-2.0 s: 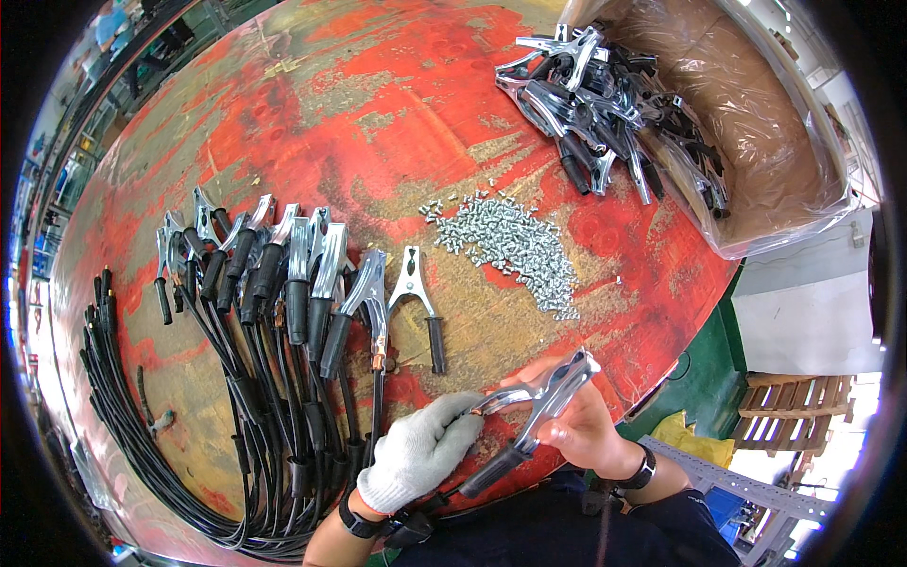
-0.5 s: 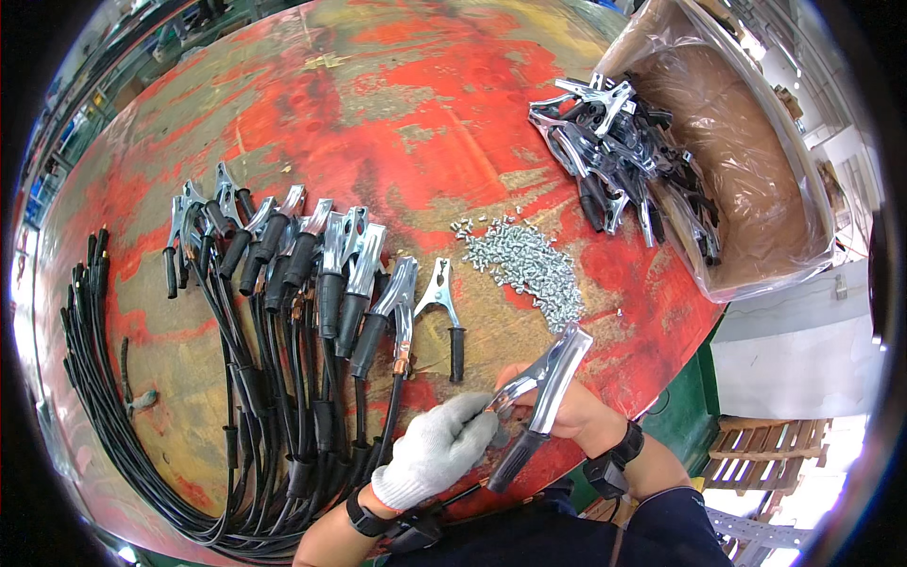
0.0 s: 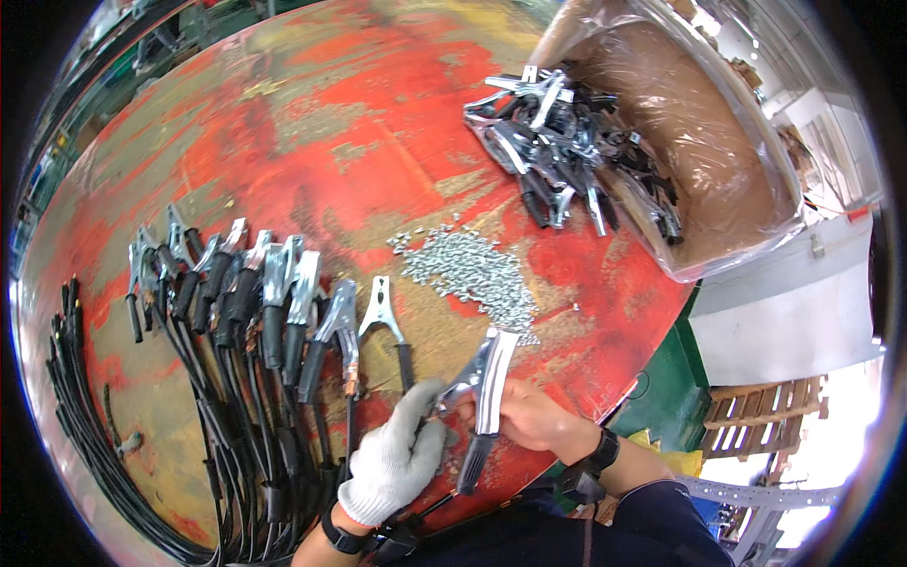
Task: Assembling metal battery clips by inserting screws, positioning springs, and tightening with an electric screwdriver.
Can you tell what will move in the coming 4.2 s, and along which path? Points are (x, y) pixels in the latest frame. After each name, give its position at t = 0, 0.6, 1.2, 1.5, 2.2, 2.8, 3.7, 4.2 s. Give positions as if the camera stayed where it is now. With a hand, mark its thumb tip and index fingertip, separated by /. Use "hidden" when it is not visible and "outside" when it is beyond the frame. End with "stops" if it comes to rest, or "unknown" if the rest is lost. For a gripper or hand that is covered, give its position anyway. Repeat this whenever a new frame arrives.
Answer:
metal battery clamp with black grip: (486, 401) (404, 370) (409, 376) (411, 376) (409, 375) (457, 371) (428, 352) (428, 334)
black cable with copper lug: (437, 408) hidden hidden hidden hidden (423, 396) hidden hidden
small silver screw: hidden (531, 343) (536, 305) (542, 294) (530, 300) (424, 394) hidden hidden
left hand: (435, 424)/(428, 386) (412, 404)/(409, 393) (405, 409)/(412, 390) (405, 411)/(413, 388) (401, 412)/(406, 389) (424, 411)/(420, 385) (417, 402)/(422, 383) (417, 391)/(415, 370)
right hand: (476, 397)/(449, 400) (538, 349)/(542, 337) (542, 312)/(534, 308) (554, 294)/(549, 296) (538, 301)/(533, 299) (433, 401)/(435, 389) (432, 397)/(429, 371) (431, 384)/(430, 365)

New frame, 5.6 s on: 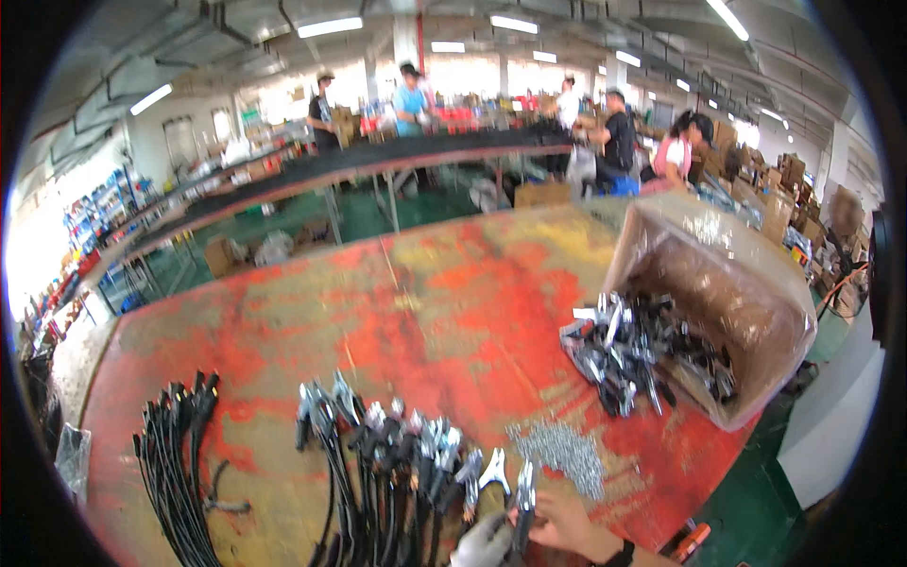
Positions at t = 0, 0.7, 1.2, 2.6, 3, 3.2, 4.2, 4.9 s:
metal battery clamp with black grip: (524, 503) (543, 512) (542, 509) (534, 512) (536, 505) (543, 509) (502, 485) (493, 483)
metal battery clamp with black grip: (651, 386) (651, 386) (651, 386) (651, 386) (651, 386) (651, 386) (651, 386) (668, 428)
black cable with copper lug: hidden (517, 532) hidden hidden hidden (517, 526) (468, 530) (476, 548)
left hand: (512, 531)/(515, 520) (515, 536)/(517, 520) (513, 534)/(511, 517) (515, 538)/(519, 526) (511, 533)/(513, 520) (512, 535)/(514, 522) (485, 527)/(469, 501) outside
right hand: (513, 525)/(518, 514) (520, 526)/(524, 516) (518, 529)/(520, 517) (526, 535)/(523, 520) (520, 528)/(516, 516) (528, 532)/(524, 523) (635, 442)/(643, 418) (666, 438)/(670, 417)

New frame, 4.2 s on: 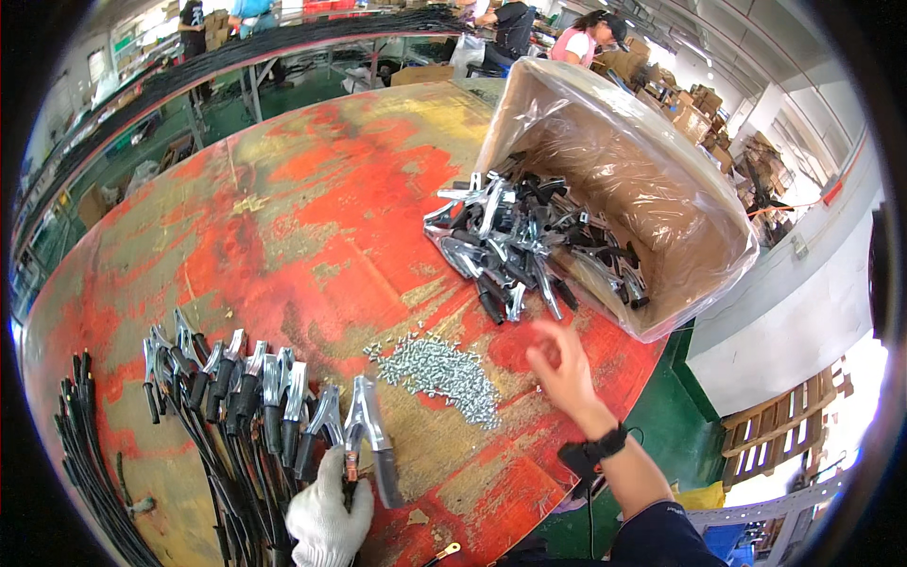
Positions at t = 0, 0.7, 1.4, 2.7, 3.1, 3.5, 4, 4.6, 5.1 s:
metal battery clamp with black grip: (543, 282) (570, 339) (571, 456) (477, 483) (466, 501) (472, 499) (474, 498) (466, 498) (426, 473)
black cable with copper lug: (350, 486) (366, 506) (366, 506) (366, 506) (366, 506) (366, 506) (366, 506) (366, 506) hidden
black cable with copper lug: hidden (435, 554) (439, 548) (418, 509) (429, 508) (430, 508) (431, 507) (430, 505) hidden
left hand: (364, 484)/(338, 454) outside/(418, 556) outside (423, 515)/(413, 489) (432, 514)/(431, 492) (430, 515)/(431, 502) (431, 514)/(430, 503) (427, 511)/(429, 494) (401, 494)/(409, 482)
right hand: (531, 356)/(538, 327) (570, 351)/(571, 323) (573, 478)/(559, 427) (505, 451)/(486, 438) (492, 486)/(487, 461) (493, 489)/(487, 461) (495, 484)/(485, 456) (485, 479)/(471, 456) (450, 405)/(465, 398)

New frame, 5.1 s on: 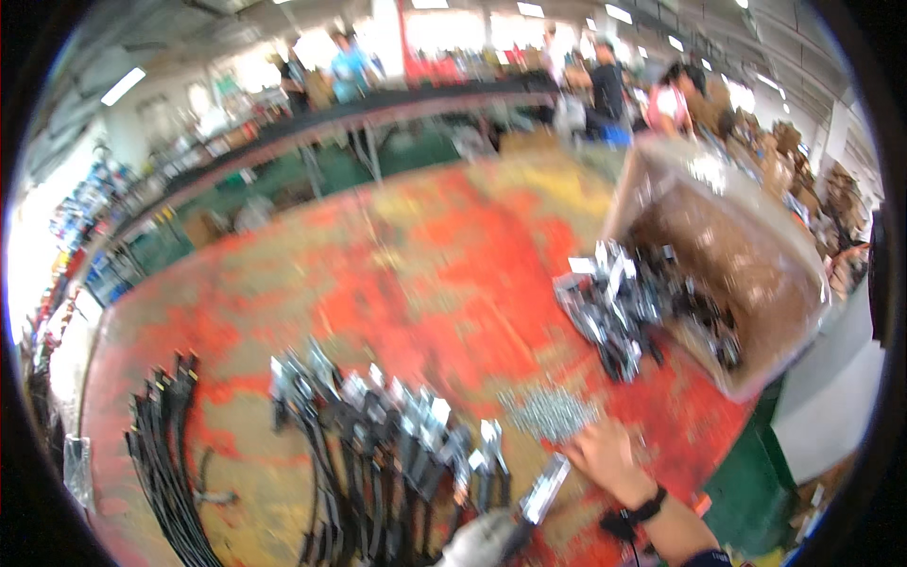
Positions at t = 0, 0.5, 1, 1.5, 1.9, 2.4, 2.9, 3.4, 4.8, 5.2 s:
metal battery clamp with black grip: (534, 507) (536, 473) (542, 475) (543, 472) (544, 474) (537, 480) (535, 506) (521, 512) (562, 497) (559, 499)
small silver screw: hidden hidden hidden hidden hidden hidden hidden (609, 469) (521, 512) (520, 513)
left hand: (505, 526)/(514, 516) (510, 507)/(519, 514) (514, 511)/(524, 521) (518, 514)/(524, 506) (519, 517)/(525, 509) (518, 519)/(522, 510) (511, 523)/(510, 509) (508, 528)/(517, 517) (517, 525)/(522, 508) (515, 526)/(521, 509)
right hand: (563, 452)/(576, 447) (537, 485)/(533, 475) (528, 489)/(525, 485) (526, 485)/(522, 481) (524, 490)/(518, 488) (549, 507)/(542, 505) (537, 492)/(519, 497) (612, 476)/(615, 465) (525, 517)/(527, 507) (521, 519)/(526, 506)

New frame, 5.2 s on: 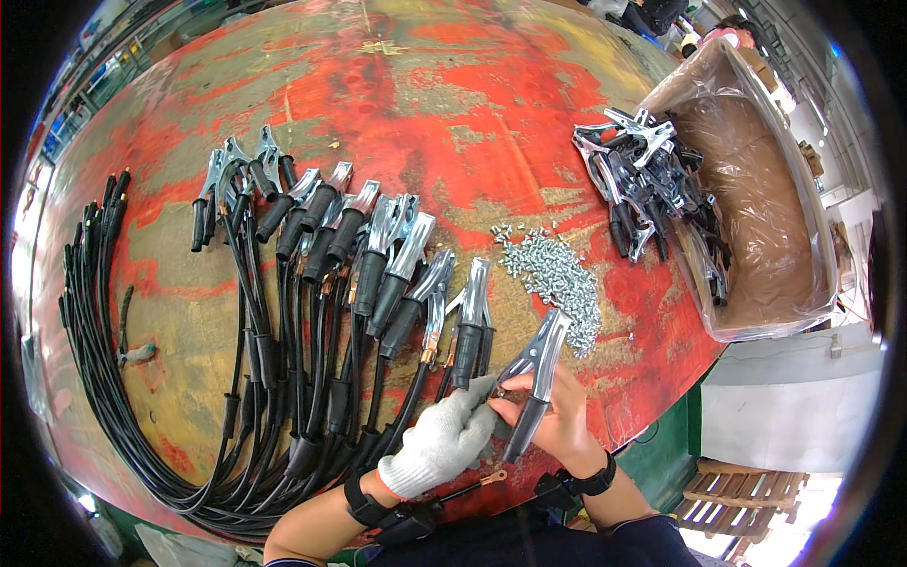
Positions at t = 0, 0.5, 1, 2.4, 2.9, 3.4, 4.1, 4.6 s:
metal battery clamp with black grip: (539, 381) (537, 381) (535, 384) (475, 322) stops
metal battery clamp with black grip: (639, 238) (639, 238) (639, 238) (635, 243) (629, 245) (667, 265) (687, 308) (630, 379)
black cable with copper lug: (489, 397) (487, 401) (486, 402) hidden hidden (416, 411) stops
left hand: (487, 409)/(493, 385) (488, 411)/(489, 387) (484, 410)/(487, 388) (426, 387)/(393, 321) (428, 403)/(411, 352) (426, 505)/(430, 487) (442, 499)/(436, 483) (447, 492)/(452, 466)
right hand: (496, 400)/(507, 384) (515, 414)/(513, 394) (515, 419)/(506, 397) (616, 248)/(640, 226) (617, 236)/(634, 234) (680, 265)/(671, 268) (671, 321)/(684, 298) (620, 413)/(615, 374)

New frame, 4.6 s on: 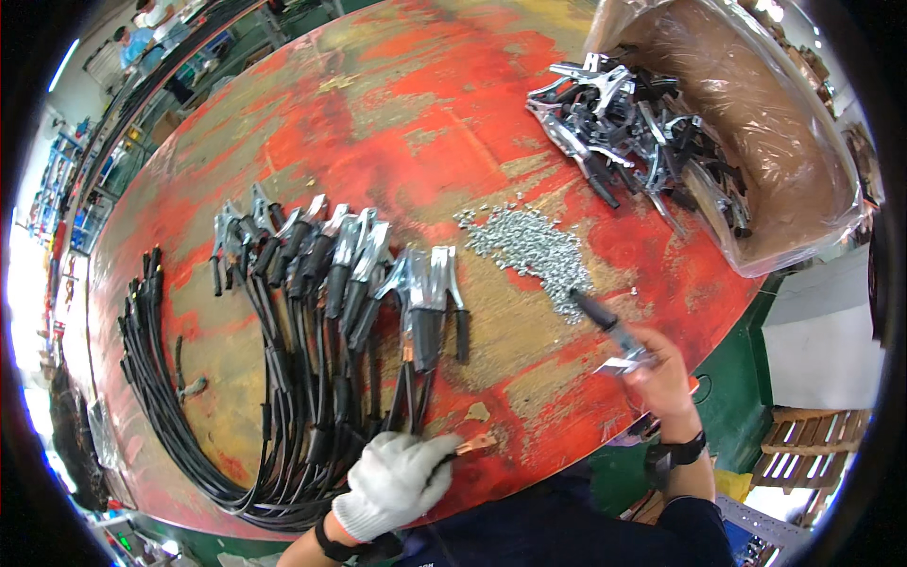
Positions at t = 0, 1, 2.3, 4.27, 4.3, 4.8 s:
metal battery clamp with black grip: (616, 337) (629, 320) (536, 392) (506, 365) (507, 367) (528, 385)
black cable with copper lug: (456, 451) (490, 413) (501, 410) (490, 376) (490, 377) (501, 391)
left hand: (445, 470)/(447, 445) (495, 423)/(504, 427) (504, 427)/(508, 394) (490, 398)/(499, 397) (490, 399)/(499, 397) (504, 413)/(510, 407)
right hand: (622, 376)/(619, 334) (683, 353)/(666, 327) (570, 417)/(580, 373) (573, 324)/(579, 315) (573, 323)/(579, 315) (526, 374)/(526, 373)

